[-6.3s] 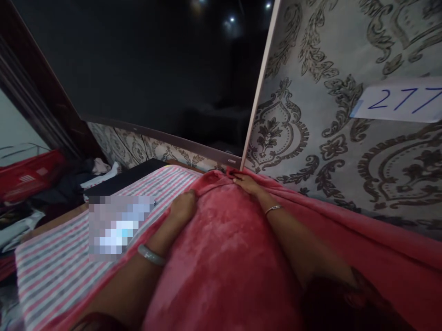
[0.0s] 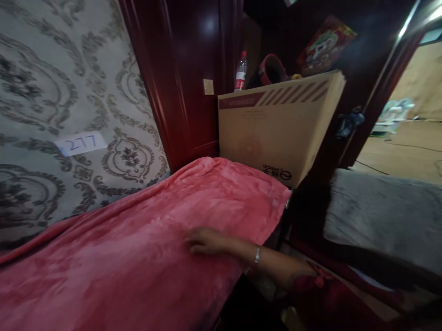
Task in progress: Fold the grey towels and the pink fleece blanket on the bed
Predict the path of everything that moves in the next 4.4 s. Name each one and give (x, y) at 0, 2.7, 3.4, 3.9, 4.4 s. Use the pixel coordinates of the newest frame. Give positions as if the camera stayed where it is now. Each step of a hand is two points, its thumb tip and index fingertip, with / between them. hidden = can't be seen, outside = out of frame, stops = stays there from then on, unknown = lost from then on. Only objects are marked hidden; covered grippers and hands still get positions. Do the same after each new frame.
pink fleece blanket: (138, 257) (173, 232) (182, 219) stops
right hand: (189, 247)/(183, 243) (266, 191)/(264, 187) (277, 208)/(275, 208) (247, 182)/(245, 173) (231, 163)/(231, 164)

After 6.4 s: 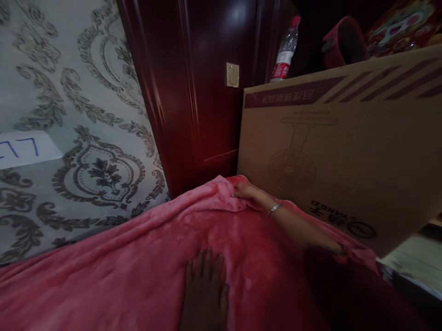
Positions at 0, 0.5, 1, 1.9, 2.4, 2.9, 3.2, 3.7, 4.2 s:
pink fleece blanket: (180, 262) (180, 263) (180, 260) (179, 261) (177, 262) (177, 266) (175, 268) (168, 281) (163, 284)
left hand: (216, 286)/(220, 258) (217, 284)/(221, 257) (216, 283)/(220, 257) (216, 278)/(220, 255) (216, 278)/(221, 255) (218, 279)/(220, 255) (220, 274)/(220, 251) stops
right hand: (233, 194)/(233, 193) (232, 217)/(223, 215) (236, 203)/(233, 194) (274, 218)/(271, 214) (268, 195)/(265, 194) (273, 200)/(267, 193) (317, 219)/(312, 209) (347, 243)/(355, 235) (321, 227)/(323, 208)

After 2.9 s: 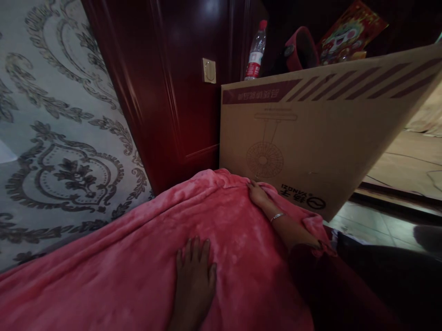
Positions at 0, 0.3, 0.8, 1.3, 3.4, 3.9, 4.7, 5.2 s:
pink fleece blanket: (166, 262) (164, 263) (158, 276) (154, 278) outside outside outside outside
right hand: (251, 189)/(247, 184) (286, 201)/(282, 193) (307, 216)/(313, 210) (288, 207)/(290, 191) unknown

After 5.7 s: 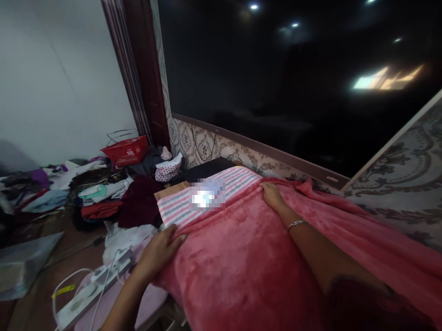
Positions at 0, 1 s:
left hand: (183, 234)/(180, 237) (172, 222)/(170, 225)
right hand: (267, 189)/(257, 184) (278, 166)/(273, 164)

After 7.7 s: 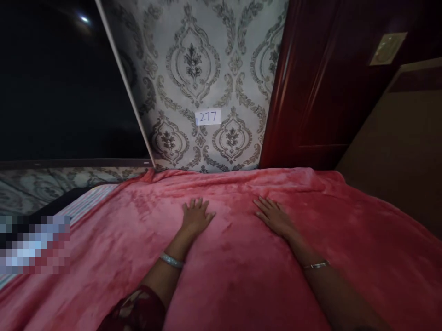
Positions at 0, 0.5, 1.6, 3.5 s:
pink fleece blanket: (231, 244) (221, 237) (221, 224) (246, 215)
left hand: (212, 212)/(207, 202) (181, 188)/(184, 188) (186, 173)/(185, 170) (225, 197)/(221, 186)
right hand: (255, 212)/(254, 201) (255, 214)/(253, 203) (256, 215)/(253, 203) (325, 169)/(329, 165)

